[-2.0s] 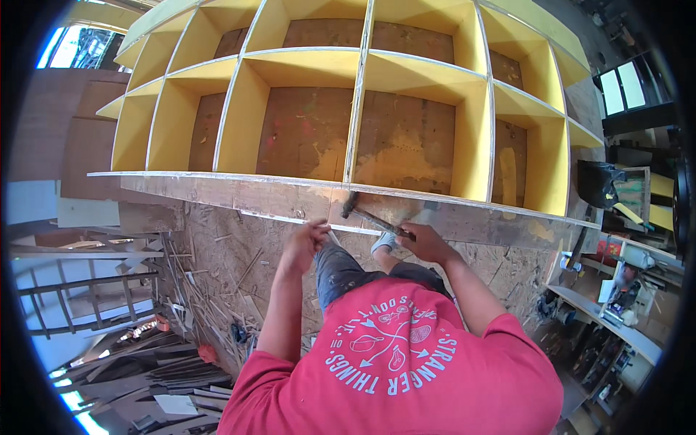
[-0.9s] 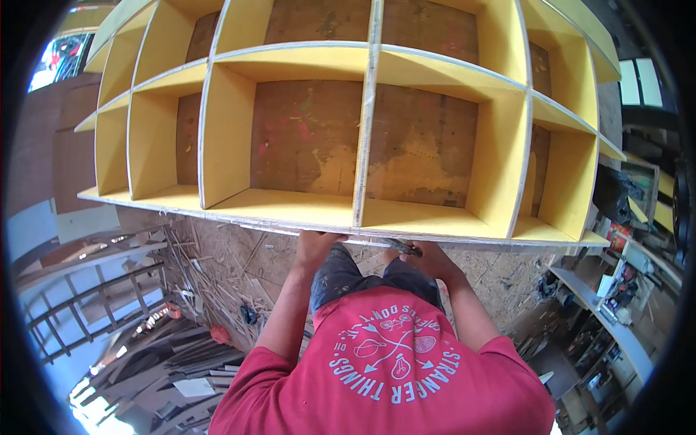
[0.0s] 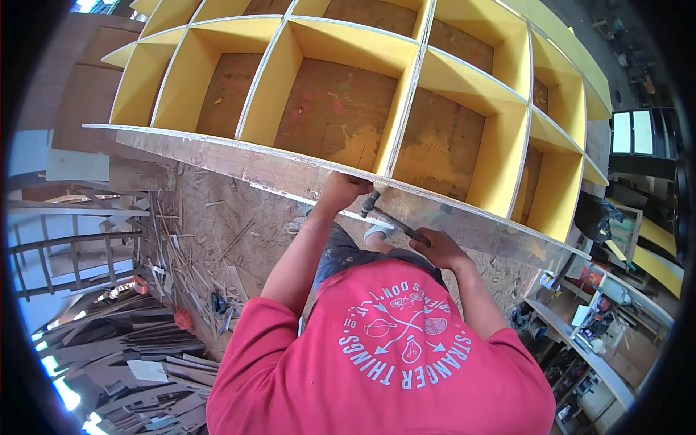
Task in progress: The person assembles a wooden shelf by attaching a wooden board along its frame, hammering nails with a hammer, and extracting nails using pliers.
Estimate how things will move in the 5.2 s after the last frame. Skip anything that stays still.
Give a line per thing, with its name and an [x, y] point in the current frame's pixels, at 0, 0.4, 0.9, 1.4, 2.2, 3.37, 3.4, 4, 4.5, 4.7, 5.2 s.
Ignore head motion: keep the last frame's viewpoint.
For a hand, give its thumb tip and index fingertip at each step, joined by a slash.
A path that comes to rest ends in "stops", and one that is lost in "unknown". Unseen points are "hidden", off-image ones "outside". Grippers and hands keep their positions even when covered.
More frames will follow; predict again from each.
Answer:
hammer: [391, 221] [389, 228] [384, 223] [384, 242] [384, 230] [390, 231] [395, 213] [389, 226] [386, 255] [396, 210] [389, 247]
left hand: [372, 189]/[369, 172] [369, 185]/[370, 178] [369, 185]/[370, 176] [370, 184]/[371, 176] [325, 144]/[323, 150] stops
right hand: [413, 242]/[418, 240] [413, 246]/[414, 237] [414, 244]/[411, 229] [417, 249]/[410, 238] [416, 245]/[413, 236] [427, 235]/[424, 226] [427, 226]/[426, 217] [426, 237]/[423, 231] [418, 258]/[412, 249] [428, 225]/[425, 217] [424, 253]/[420, 245]

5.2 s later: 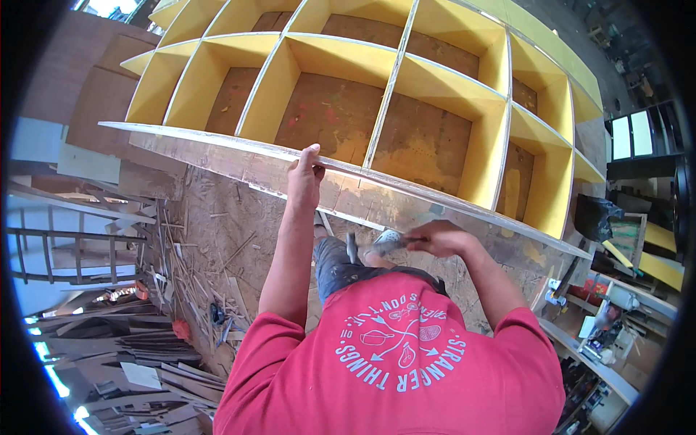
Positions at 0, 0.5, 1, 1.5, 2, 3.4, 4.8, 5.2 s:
hammer: [377, 247] [387, 229] [367, 231] [336, 208] [337, 203] [339, 192] [351, 272] [409, 270]
left hand: [313, 147]/[312, 154] [323, 164]/[307, 121] [323, 170]/[333, 165] [330, 165]/[337, 156] [334, 159]/[343, 152] [332, 158]/[340, 150] [387, 173]/[383, 174] [380, 170]/[377, 172]
right hand: [411, 252]/[409, 245] [399, 262]/[403, 261] [339, 241]/[333, 235] [310, 196]/[307, 189] [314, 191]/[305, 183] [314, 178]/[309, 176] [320, 274]/[323, 277] [376, 274]/[378, 277]

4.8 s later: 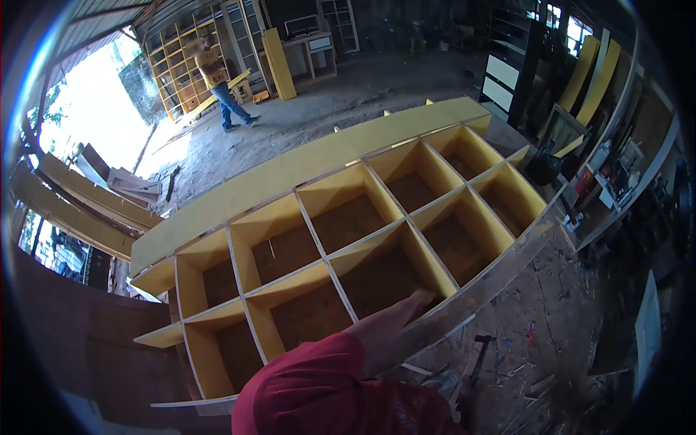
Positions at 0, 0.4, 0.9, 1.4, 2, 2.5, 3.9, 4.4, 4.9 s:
hammer: [480, 359] [509, 318] [510, 242] [446, 268] [429, 266] [437, 281] [469, 258] [566, 249] [581, 223]
left hand: [438, 295]/[433, 299] [428, 299]/[425, 302] [426, 301]/[419, 304] [420, 329]/[415, 326] [421, 329]/[421, 326] [421, 326]/[420, 327] [431, 323]/[418, 320] [435, 275]/[416, 285] [426, 268]/[420, 296]
right hand: [465, 380]/[467, 381] [500, 338]/[501, 339] [519, 268]/[515, 264] [474, 262]/[462, 258] [445, 264]/[448, 264] [449, 270]/[452, 270] [503, 271]/[502, 265] [578, 267]/[577, 272] [586, 234]/[586, 242]

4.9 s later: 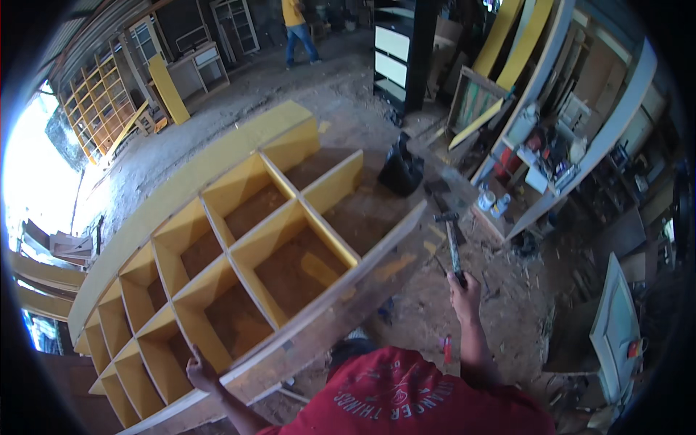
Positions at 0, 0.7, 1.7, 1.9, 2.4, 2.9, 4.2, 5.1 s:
hammer: [452, 246] [391, 206] [386, 215] stops
left hand: [193, 346]/[204, 367] [263, 354]/[263, 356] [354, 346]/[355, 351] [359, 360]/[361, 363] [358, 370]/[356, 373] [335, 386]/[334, 388] [390, 227]/[371, 223] [540, 152]/[538, 150]
right hand: [450, 273]/[452, 284] [413, 205]/[410, 198] [393, 185]/[389, 181] [392, 192]/[387, 185] [395, 191]/[387, 186] [400, 188]/[398, 189] [515, 201]/[512, 201] [540, 160]/[546, 166]

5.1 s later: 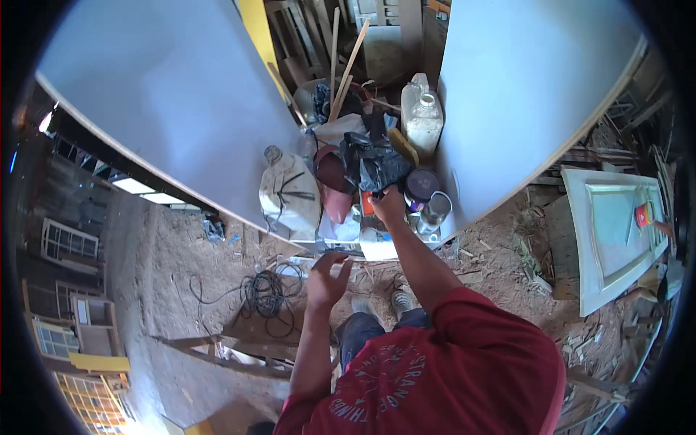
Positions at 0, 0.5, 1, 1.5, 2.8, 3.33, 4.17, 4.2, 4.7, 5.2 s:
long-handled pliers: hidden hidden [386, 207] [373, 227] outside outside outside stops
small orange box: [368, 202] [373, 203] [357, 166] [342, 178] hidden hidden hidden hidden hidden hidden
left hand: [348, 262]/[344, 256] [375, 200]/[369, 193] [358, 174]/[353, 176] [350, 188]/[344, 184] outside outside outside stops
right hand: [370, 196]/[386, 192] [381, 204]/[384, 206] [396, 197]/[398, 202] [415, 267]/[414, 271] outside outside outside stops

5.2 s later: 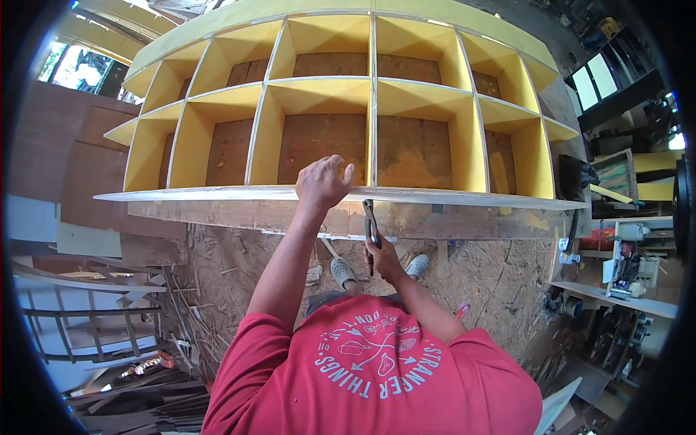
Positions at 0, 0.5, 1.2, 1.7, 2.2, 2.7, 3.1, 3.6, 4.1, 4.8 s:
long-handled pliers: [371, 229] [371, 229] [382, 224] [370, 229] [373, 229] [380, 227] [373, 227] [375, 228] [395, 214] [459, 247]
left hand: [350, 168]/[339, 165] [349, 168]/[339, 166] [348, 168]/[340, 166] [351, 167]/[340, 165] [351, 168]/[340, 168] [352, 168]/[341, 167] [353, 166]/[343, 167] [352, 167]/[341, 168] [352, 166]/[341, 168] [450, 214]/[449, 218]
right hand: [369, 238]/[367, 243] [369, 240]/[366, 242] [382, 235]/[386, 244] [365, 238]/[365, 241] [369, 238]/[367, 240] [380, 235]/[379, 242] [368, 235]/[366, 238] [371, 237]/[369, 238] [402, 227]/[406, 220] [452, 266]/[466, 243]

